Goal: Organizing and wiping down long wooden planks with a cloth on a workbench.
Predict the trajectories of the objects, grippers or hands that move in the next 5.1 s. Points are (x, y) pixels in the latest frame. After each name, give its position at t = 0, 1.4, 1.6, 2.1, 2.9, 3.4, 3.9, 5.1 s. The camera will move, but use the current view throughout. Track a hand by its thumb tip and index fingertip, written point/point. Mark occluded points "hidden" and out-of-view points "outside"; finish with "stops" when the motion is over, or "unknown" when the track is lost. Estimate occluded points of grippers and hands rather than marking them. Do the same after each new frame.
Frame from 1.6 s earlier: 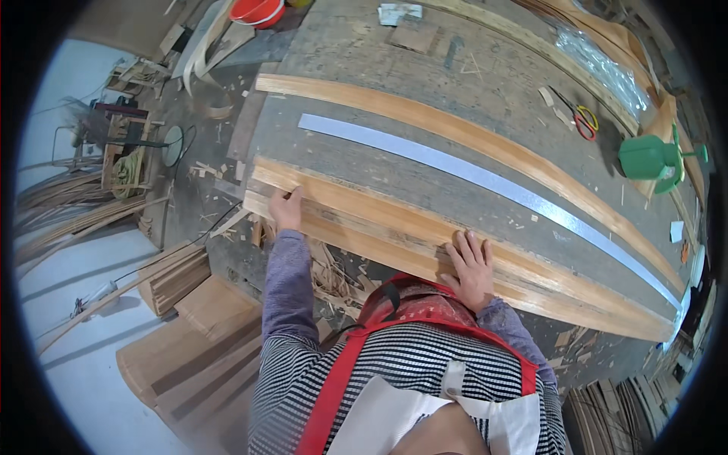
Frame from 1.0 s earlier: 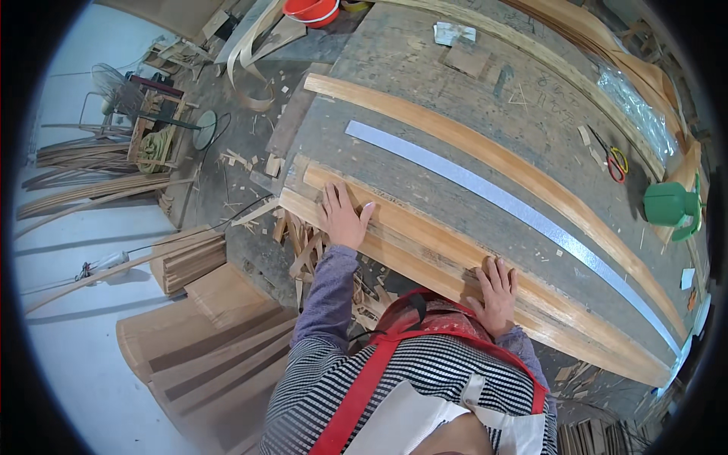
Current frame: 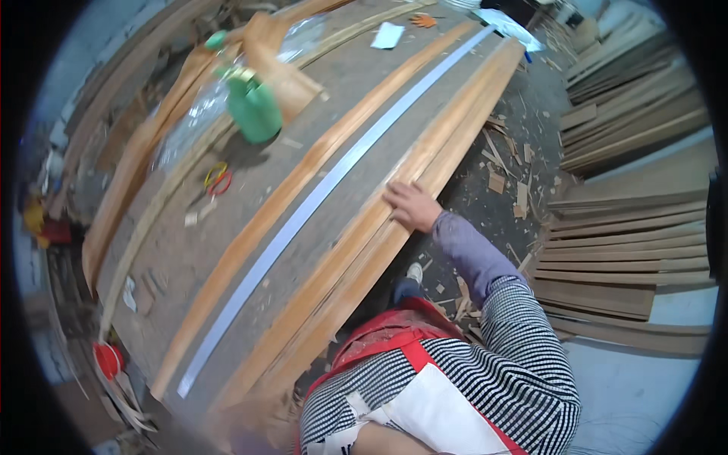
left hand: (221, 405)/(209, 414) (465, 143)/(437, 136) (464, 124)/(441, 122) (464, 104)/(448, 103) (453, 115)/(438, 119) (472, 106)/(456, 104) (453, 118)/(436, 126) (448, 130)/(422, 145)
right hand: (392, 221)/(383, 199) (487, 89)/(480, 78) (490, 92)/(481, 79) (500, 93)/(487, 82) (500, 94)/(487, 84) (501, 87)/(488, 77) (497, 92)/(483, 81) (496, 86)/(487, 74)

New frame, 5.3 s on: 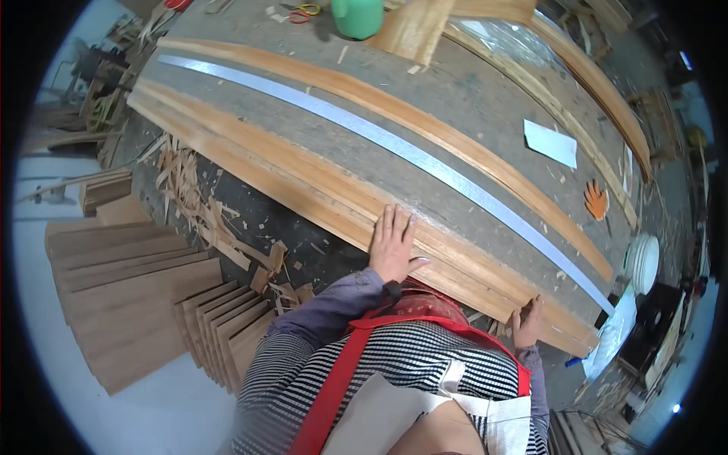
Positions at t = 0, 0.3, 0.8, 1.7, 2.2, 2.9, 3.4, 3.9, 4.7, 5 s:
thin wood veneer strip: (364, 94) (364, 94) (364, 94) (364, 94) (551, 205) (556, 208) (605, 251) (575, 248) (536, 233) (546, 238)
left hand: (432, 261)/(414, 215) (426, 251)/(414, 215) (463, 294)/(480, 266) (522, 287)/(534, 270) (559, 286)/(573, 272) (561, 283)/(576, 270) (580, 247)/(571, 250) (512, 169)/(505, 150) (470, 183)/(462, 178) (474, 184)/(464, 176)
right hand: (517, 313)/(535, 299) (512, 314)/(534, 300) (562, 338)/(572, 330) (602, 314)/(608, 313) (596, 269)/(603, 270) (597, 273)/(603, 274) (629, 291)/(627, 293) (601, 313)/(600, 318) (599, 310)/(600, 312) (605, 311)/(609, 313)

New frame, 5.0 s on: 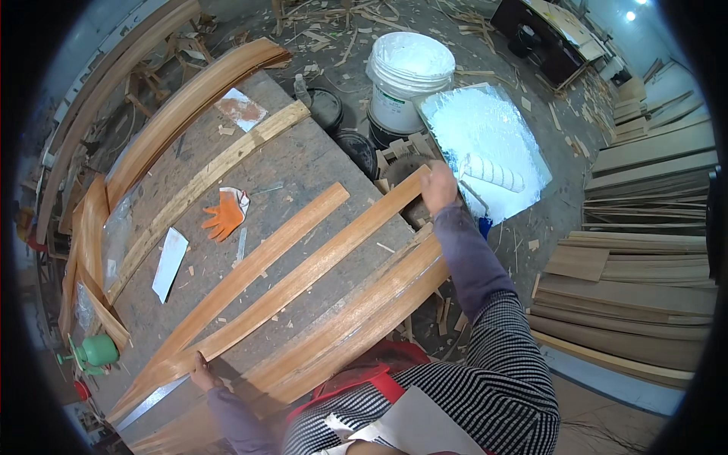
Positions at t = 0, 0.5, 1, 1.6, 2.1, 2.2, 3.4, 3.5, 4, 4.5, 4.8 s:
thin wood veneer strip: (210, 347) (197, 370) (194, 370) (203, 368) (192, 364) (180, 372) (166, 395) (164, 395) (171, 388) (182, 386) (197, 377)
left hand: (195, 352)/(193, 351) (202, 356)/(202, 353) (216, 355)/(210, 359) (215, 354)/(206, 359) (177, 373)/(174, 360) (151, 391)/(147, 378) (143, 411)/(142, 408) (142, 413)/(140, 409) (145, 410)/(144, 406) (141, 420)/(140, 413) (126, 433)/(125, 426)
right hand: (419, 179)/(430, 168) (414, 192)/(420, 176) (414, 185)/(421, 168) (362, 241)/(366, 216) (235, 372)/(221, 352) (236, 367)/(223, 347) (179, 393)/(173, 380) (185, 386)/(183, 373) (186, 382)/(186, 368) (179, 393)/(173, 380) (159, 424)/(149, 411)

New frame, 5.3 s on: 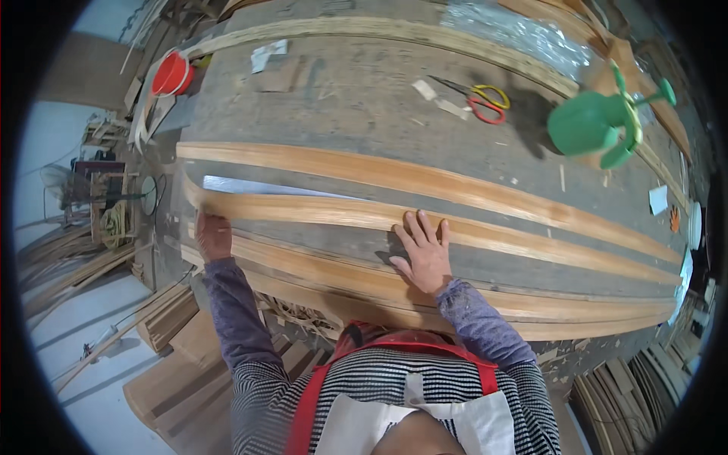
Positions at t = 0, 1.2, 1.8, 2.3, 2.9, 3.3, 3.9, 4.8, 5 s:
thin wood veneer strip: (472, 233) (411, 219) (396, 217) (384, 213) (380, 214) (383, 218) (389, 219) stops
left hand: (202, 213)/(205, 199) (248, 188)/(242, 186) (312, 219)/(303, 192) (254, 190)/(248, 176) (248, 183)/(246, 177) (247, 188)/(246, 181) (247, 191)/(240, 182) (243, 189)/(226, 180) (247, 193)/(224, 188)
right hand: (396, 259)/(401, 227) (382, 256)/(383, 220) (327, 245)/(324, 211) (328, 233)/(325, 203) (342, 196)/(344, 191) (341, 200)/(341, 195) (337, 201)/(340, 195) stops

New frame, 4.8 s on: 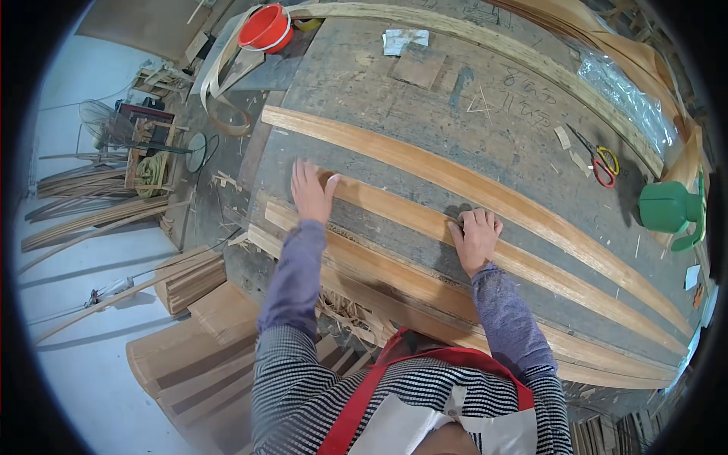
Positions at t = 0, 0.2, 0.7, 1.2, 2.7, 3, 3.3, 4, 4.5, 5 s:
thin wood veneer strip: (506, 257) (507, 256) (553, 258) stops
long veneered wooden plank: (472, 309) (472, 309) (472, 309) (472, 309) (472, 309) (472, 309) (472, 309) (659, 378) (655, 363) (540, 263)
white rectangular wiping cloth: (692, 276) (692, 276) (692, 276) (692, 276) (692, 276) (689, 273) (700, 273) (660, 405) (657, 406) (666, 386)
left hand: (342, 179)/(321, 164) (344, 185)/(315, 171) (329, 183)/(307, 167) (519, 273)/(531, 250) (675, 333)/(681, 321) (683, 266)/(686, 253) (693, 270)/(694, 261) (661, 378)/(662, 374) (655, 364)/(660, 359) (650, 377)/(660, 367)
right hand: (454, 224)/(464, 218) (453, 225)/(463, 219) (484, 286)/(495, 257) (604, 327)/(617, 315) (675, 349)/(680, 344) (677, 371)/(678, 367) (662, 393)/(662, 387) (658, 399)/(661, 388) (655, 396)/(664, 389) (667, 374)/(674, 370)

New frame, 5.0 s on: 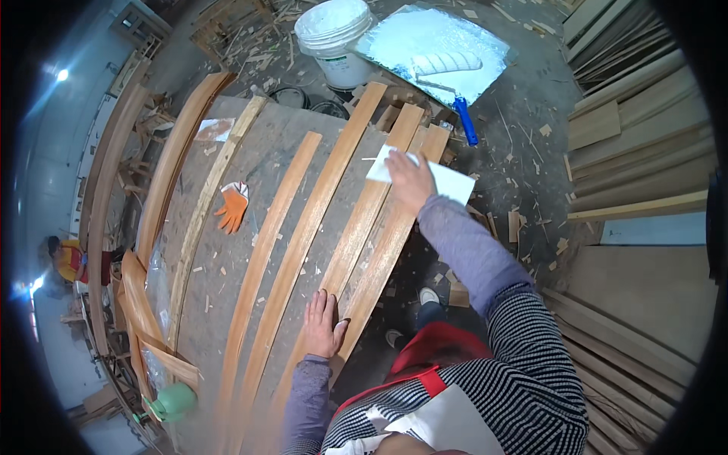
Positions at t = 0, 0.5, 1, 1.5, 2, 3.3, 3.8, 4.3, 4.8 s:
white rectangular wiping cloth: (421, 176) (414, 205) (455, 157) (374, 337) (325, 419) outside outside outside outside
left hand: (345, 322)/(330, 297) (358, 341)/(339, 315) unknown
right hand: (397, 183)/(386, 161) (401, 201)/(387, 184) (428, 169)/(423, 146) (364, 327)/(355, 311) (335, 395)/(323, 384) outside outside outside outside

